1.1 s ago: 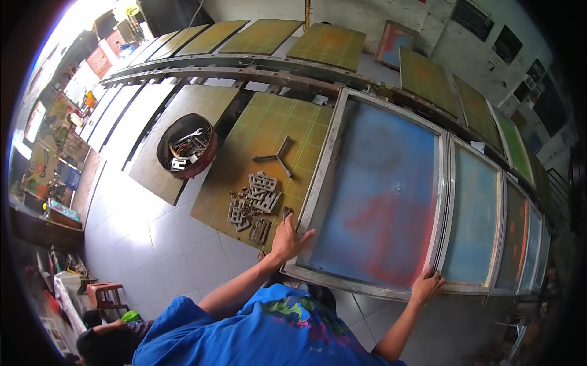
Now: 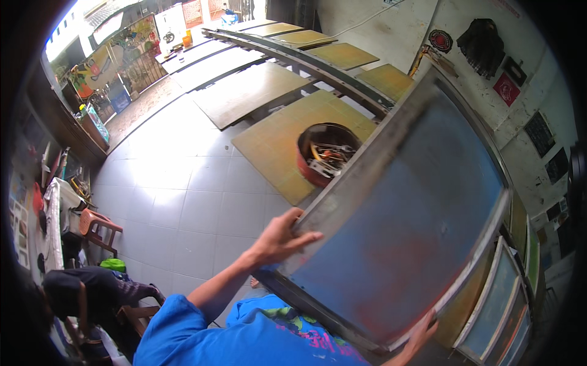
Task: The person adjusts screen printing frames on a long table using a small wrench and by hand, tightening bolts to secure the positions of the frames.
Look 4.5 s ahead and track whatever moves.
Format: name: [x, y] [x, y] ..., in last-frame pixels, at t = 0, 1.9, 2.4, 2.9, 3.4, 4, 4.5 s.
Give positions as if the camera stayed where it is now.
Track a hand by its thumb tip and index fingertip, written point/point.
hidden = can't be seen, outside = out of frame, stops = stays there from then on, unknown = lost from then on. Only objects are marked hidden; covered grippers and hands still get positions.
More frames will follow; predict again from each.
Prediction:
screen frame with blue and red mesh: [404, 218] [272, 108] [267, 96] [280, 89] stops
small open-end wrench: [400, 266] [400, 266] [400, 266] [400, 266] [391, 268] [429, 330] outside
left hand: [320, 238]/[308, 221] [222, 86]/[219, 94] [259, 116]/[267, 113] [353, 259]/[359, 262] [387, 259]/[394, 261] [416, 330]/[420, 325] outside
right hand: [434, 311]/[435, 313] [273, 126]/[285, 135] [239, 161]/[251, 163] [261, 340]/[270, 349] outside outside outside

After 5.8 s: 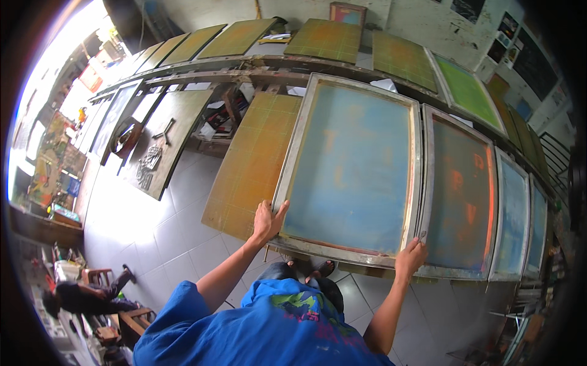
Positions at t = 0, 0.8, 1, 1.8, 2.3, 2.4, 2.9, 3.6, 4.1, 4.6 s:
screen frame with light blue mesh: [351, 169] [329, 166] [322, 165] [321, 174] stops
small open-end wrench: [423, 238] [394, 237] [387, 235] [376, 285] [382, 280] [383, 279] [380, 279] [364, 276] [373, 275] [402, 277]
left hand: [287, 205]/[271, 206] [252, 180]/[248, 200] [250, 182]/[245, 192] [322, 239]/[324, 220] [322, 238]/[323, 219] [323, 238]/[324, 220] [324, 240]/[327, 221] [325, 240]/[329, 222] [328, 239]/[329, 225] [209, 164]/[212, 172]
right hand: [415, 239]/[415, 243] [390, 239]/[388, 241] [381, 237]/[380, 238] [374, 285]/[377, 283] [377, 281]/[378, 279] [378, 280]/[378, 277] [374, 279]/[377, 279] [365, 280]/[365, 282] [373, 279]/[377, 280] [397, 277]/[398, 281]

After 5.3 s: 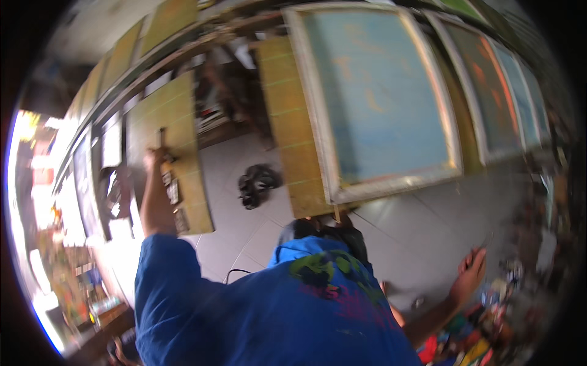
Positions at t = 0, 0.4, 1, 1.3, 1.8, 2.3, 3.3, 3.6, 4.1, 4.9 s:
small open-end wrench: [483, 249] [481, 271] [487, 219] [474, 210] [465, 185] [474, 189] [463, 179] [462, 179] [461, 177] [475, 160]
Y-shaped socket wrench: [162, 148] [159, 147] [399, 244] [444, 228] [447, 215] [453, 229] [464, 217] [461, 211] stops
left hand: [178, 149]/[169, 150] [165, 141]/[159, 146] [387, 227]/[386, 222] [437, 217]/[436, 212] [441, 206]/[439, 201] [438, 219]/[438, 222] [452, 201]/[451, 212] [453, 198]/[448, 209] [455, 196]/[449, 204] [456, 194]/[448, 204]
right hand: [486, 254]/[473, 253] [481, 281]/[474, 275] [488, 228]/[483, 224] [475, 216]/[473, 217] [471, 188]/[469, 188] [478, 188]/[477, 188] [466, 179]/[464, 176] [465, 180]/[465, 176] [468, 179]/[468, 179] [477, 164]/[475, 162]

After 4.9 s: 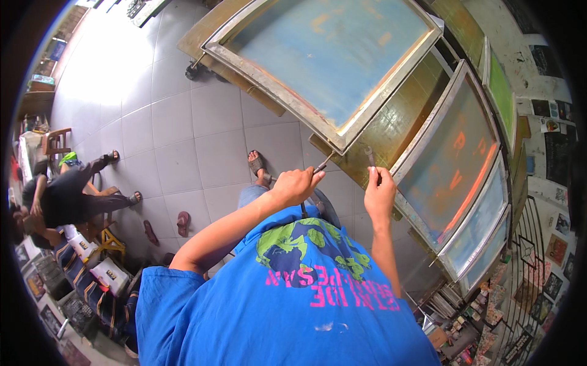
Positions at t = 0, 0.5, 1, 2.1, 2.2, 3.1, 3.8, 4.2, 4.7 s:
small open-end wrench: [372, 163] [374, 148] stops
right hand: [371, 168]/[372, 167] [355, 167]/[358, 162] [305, 181]/[295, 184] [301, 174]/[296, 172] [304, 176]/[296, 174] [301, 178]/[297, 176] [303, 179]/[301, 177] [306, 176]/[300, 175] [307, 180]/[304, 178]

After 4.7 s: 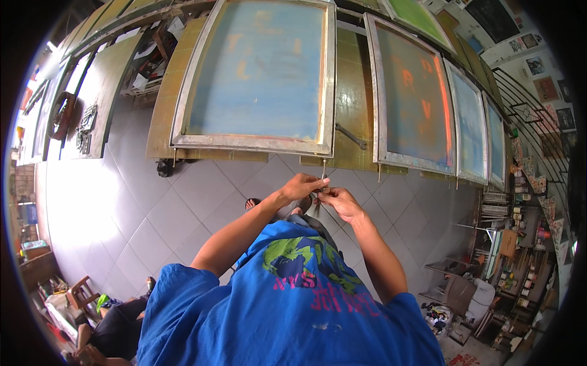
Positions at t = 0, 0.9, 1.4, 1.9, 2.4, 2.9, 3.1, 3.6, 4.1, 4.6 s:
left hand: [325, 180]/[322, 191] [324, 186]/[310, 189] [321, 181]/[318, 183] [328, 184]/[318, 191] [328, 183]/[327, 187] [329, 179]/[320, 184] [330, 183]/[318, 185] [324, 183]/[316, 187] stops

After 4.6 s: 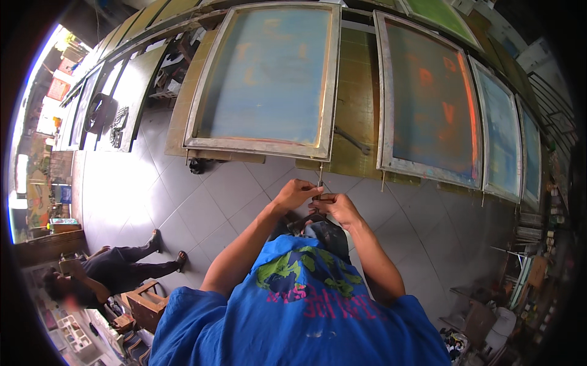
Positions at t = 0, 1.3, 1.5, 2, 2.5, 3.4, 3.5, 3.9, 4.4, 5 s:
Y-shaped socket wrench: [318, 209] [320, 213] [321, 215] [312, 221] [232, 210] [207, 195] [204, 198] [192, 195] [209, 196] [197, 182]
long thin metal bolt: [321, 173] [328, 175] [324, 176] [238, 184] [145, 186] [115, 135] [113, 135] hidden hidden hidden
left hand: [323, 189]/[316, 194] [331, 185]/[330, 191] [326, 184]/[329, 187] [241, 192]/[244, 192] [147, 190]/[150, 190] [111, 137]/[111, 140] [110, 134]/[110, 136] [149, 154]/[152, 151] [210, 188]/[221, 194] [195, 173]/[203, 180]
right hand: [315, 202]/[313, 201] [317, 199]/[314, 205] [321, 205]/[318, 213] [302, 202]/[295, 205] [219, 195]/[220, 200] [202, 181]/[204, 188] [201, 183]/[202, 188] [190, 186]/[194, 186] [217, 195]/[221, 194] [373, 148]/[377, 145]

